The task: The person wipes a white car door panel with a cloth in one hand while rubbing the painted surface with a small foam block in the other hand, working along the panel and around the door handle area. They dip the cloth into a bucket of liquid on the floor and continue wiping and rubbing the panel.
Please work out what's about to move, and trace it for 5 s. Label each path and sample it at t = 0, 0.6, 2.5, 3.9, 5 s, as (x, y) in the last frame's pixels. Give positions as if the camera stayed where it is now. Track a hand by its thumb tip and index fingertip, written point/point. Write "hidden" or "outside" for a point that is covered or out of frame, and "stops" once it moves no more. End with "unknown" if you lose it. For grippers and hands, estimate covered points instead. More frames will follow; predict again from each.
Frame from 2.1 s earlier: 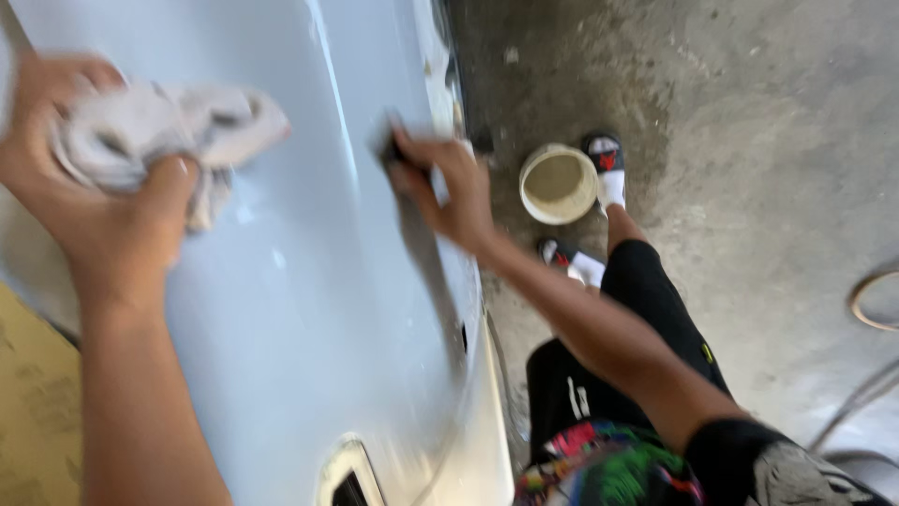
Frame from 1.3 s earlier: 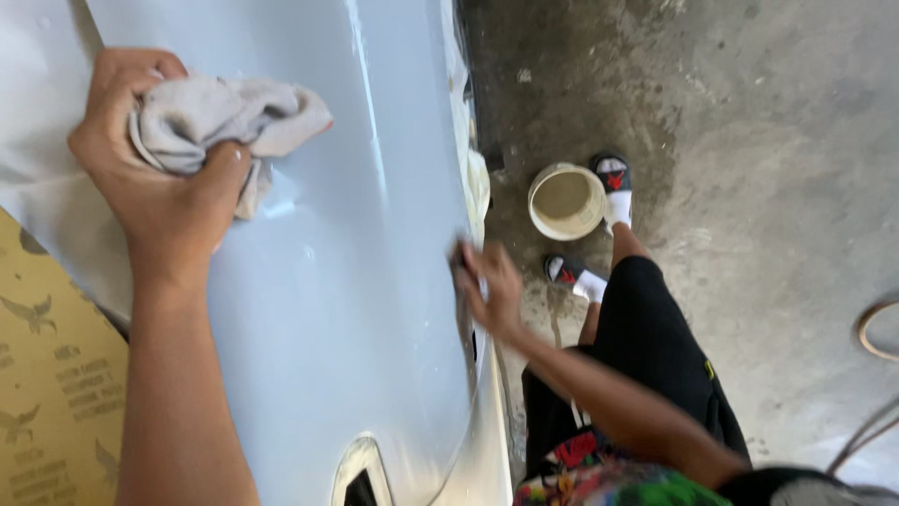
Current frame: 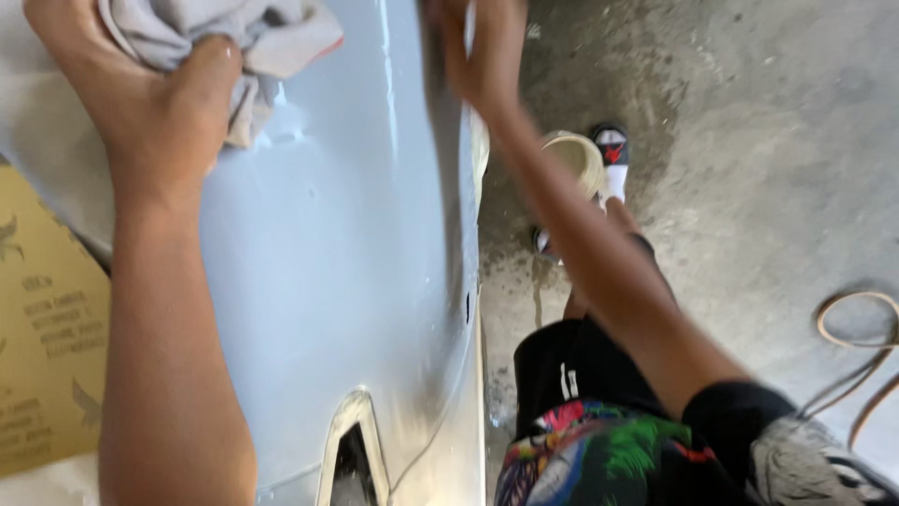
light gray cloth: (232, 35) (226, 27) (313, 174) stops
small dark foam sanding block: hidden (411, 234) (415, 216) (428, 62) (473, 241)
left hand: (197, 38)/(179, 6) (215, 41)/(185, 0) (308, 187)/(288, 149) (296, 184)/(281, 152) (300, 184)/(286, 146)

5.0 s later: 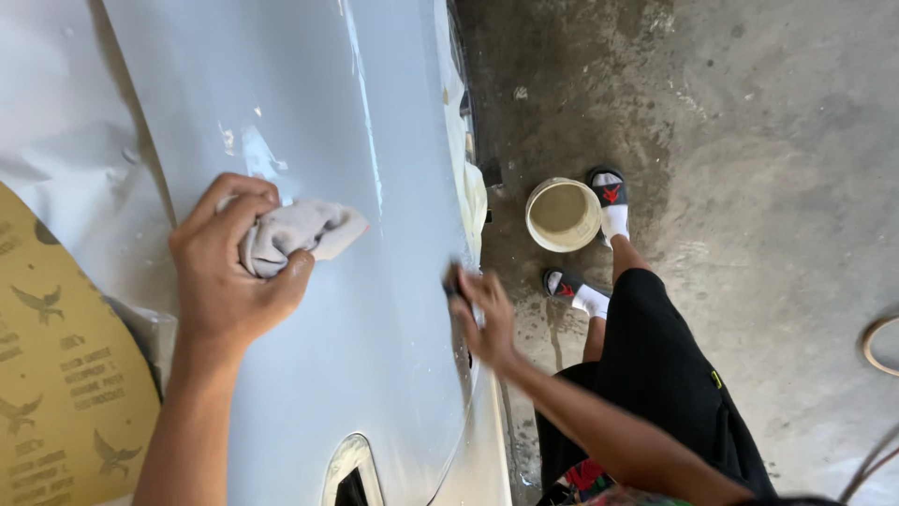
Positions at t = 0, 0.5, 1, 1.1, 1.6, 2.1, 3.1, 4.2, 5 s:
small dark foam sanding block: (454, 284) (448, 297) (433, 304) (414, 227) (383, 157) (365, 66) (376, 109) (401, 113) (437, 204)
right hand: (435, 247)/(437, 214) (433, 263)/(433, 231) (418, 267)/(416, 237) (410, 229)/(406, 199) (401, 198)/(389, 154) (379, 103)/(366, 56) (400, 164)/(384, 135) (416, 175)/(420, 138) (443, 239)/(442, 208)

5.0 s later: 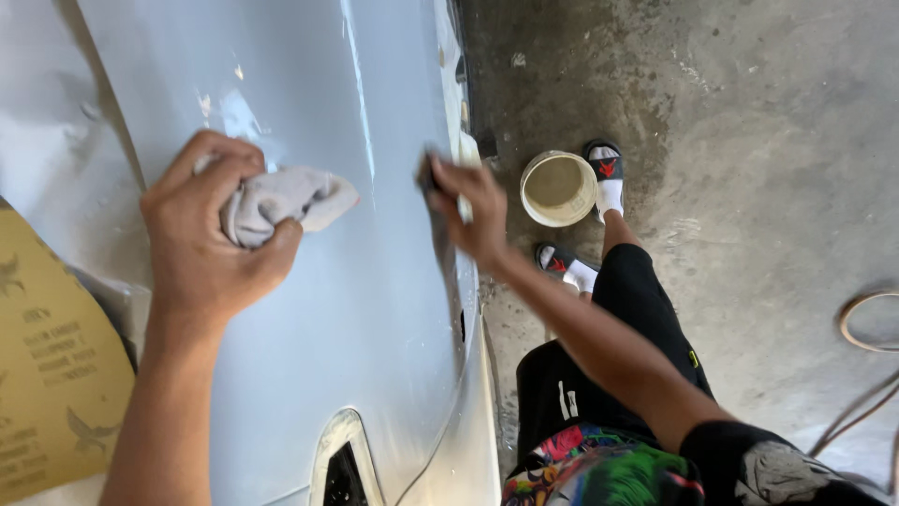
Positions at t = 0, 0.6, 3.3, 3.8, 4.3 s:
light gray cloth: (284, 202) (291, 191) (266, 198) (271, 191) (275, 194)
small dark foam sanding block: (430, 174) (398, 109) (402, 249) (355, 140) (372, 123)
left hand: (278, 208)/(266, 182) (286, 205)/(266, 184) (261, 208)/(246, 181) stops
right hand: (435, 212)/(435, 180) (420, 168)/(409, 149) (407, 238)/(404, 212) (385, 164)/(374, 129) (393, 155)/(362, 122)

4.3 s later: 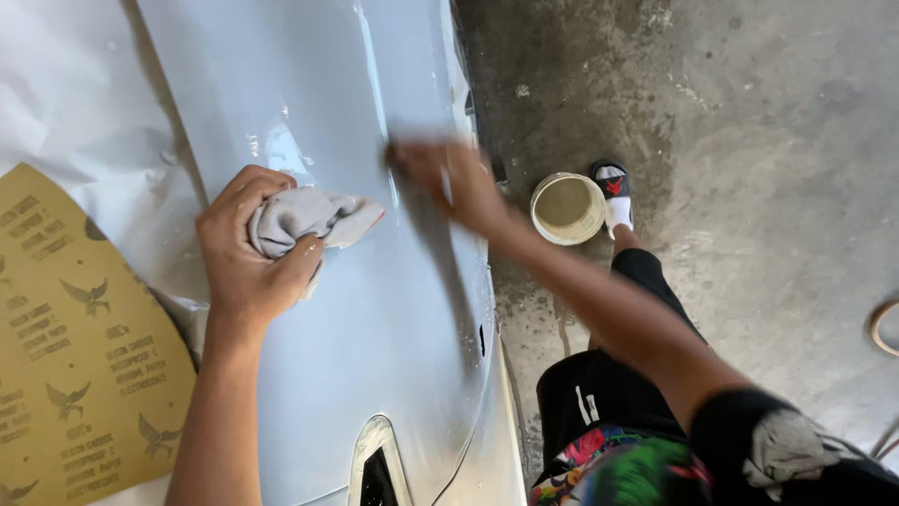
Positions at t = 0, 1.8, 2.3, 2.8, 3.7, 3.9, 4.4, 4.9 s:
small dark foam sanding block: (393, 155) (456, 338) (444, 335) (439, 308) (437, 339) (392, 78) (389, 93) (409, 100)
right hand: (413, 182)/(385, 154) (446, 291)/(446, 267) (431, 304)/(418, 292) (436, 273)/(422, 251) (434, 315)/(420, 293) (420, 111)/(395, 99) (412, 129)/(393, 94) (425, 151)/(411, 118)

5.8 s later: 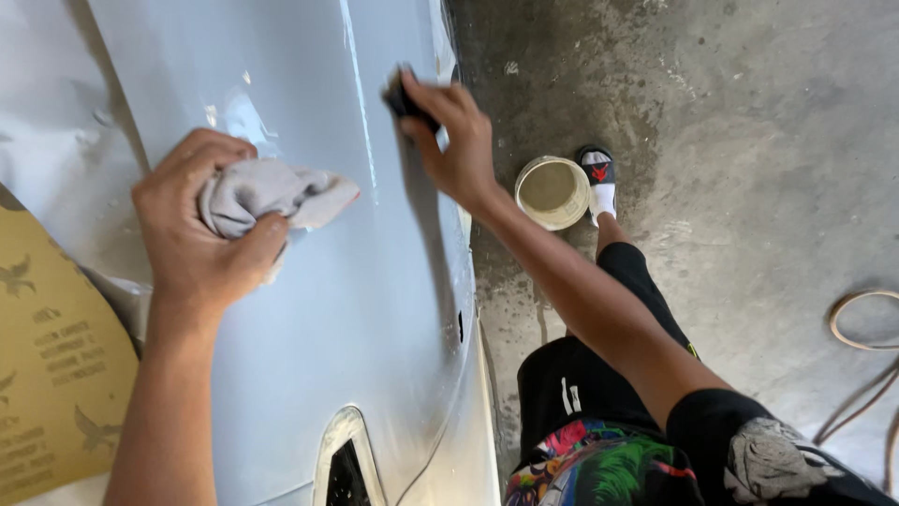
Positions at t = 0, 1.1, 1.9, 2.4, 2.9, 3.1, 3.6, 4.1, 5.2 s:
light gray cloth: (274, 195) (273, 204) (292, 203) (297, 203) (293, 195) (293, 190) (284, 190) (283, 191) (263, 185)
small dark foam sanding block: (405, 98) hidden outside outside outside (390, 239) (413, 258) (422, 299) (423, 348)
left hand: (264, 211)/(246, 180) (269, 217)/(252, 174) (285, 218)/(269, 181) (293, 219)/(278, 181) (287, 211)/(271, 171) (281, 203)/(269, 164) (276, 206)/(261, 168) (275, 204)/(262, 175) (253, 199)/(239, 179)

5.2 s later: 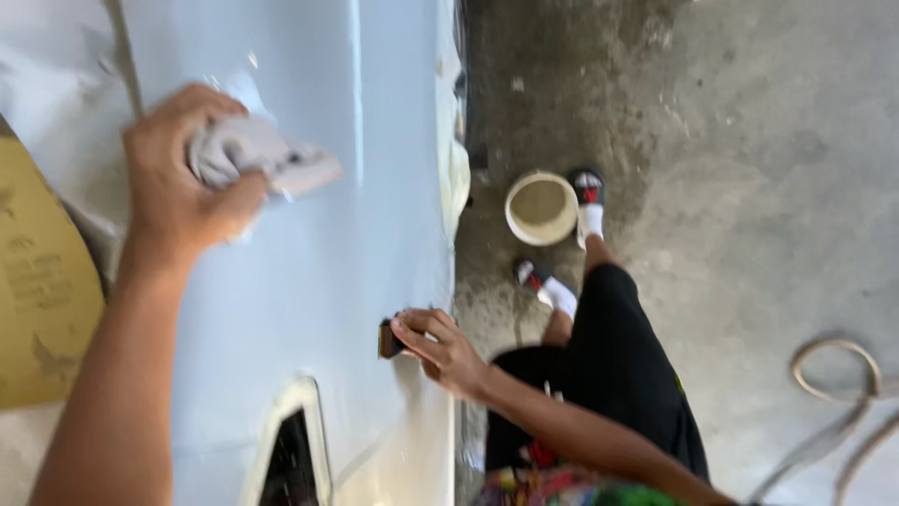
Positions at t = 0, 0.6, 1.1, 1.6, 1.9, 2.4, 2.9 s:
light gray cloth: (257, 155) (536, 221) (535, 220) (533, 219) (533, 219) (266, 289) (302, 290)
small dark foam sanding block: (392, 337) (615, 224) (666, 206) (662, 202) (630, 211) (464, 187) (393, 342)
left hand: (246, 166)/(234, 145) (552, 237)/(532, 213) (571, 203)/(542, 183) (559, 191)/(540, 176) (536, 234)/(539, 196) (260, 343)/(290, 301) (300, 336)/(311, 311)
right hand: (400, 330)/(381, 304) (599, 237)/(600, 202) (646, 207)/(644, 176) (653, 208)/(648, 181) (613, 213)/(610, 185) (460, 204)/(463, 164) (395, 328)/(384, 315)

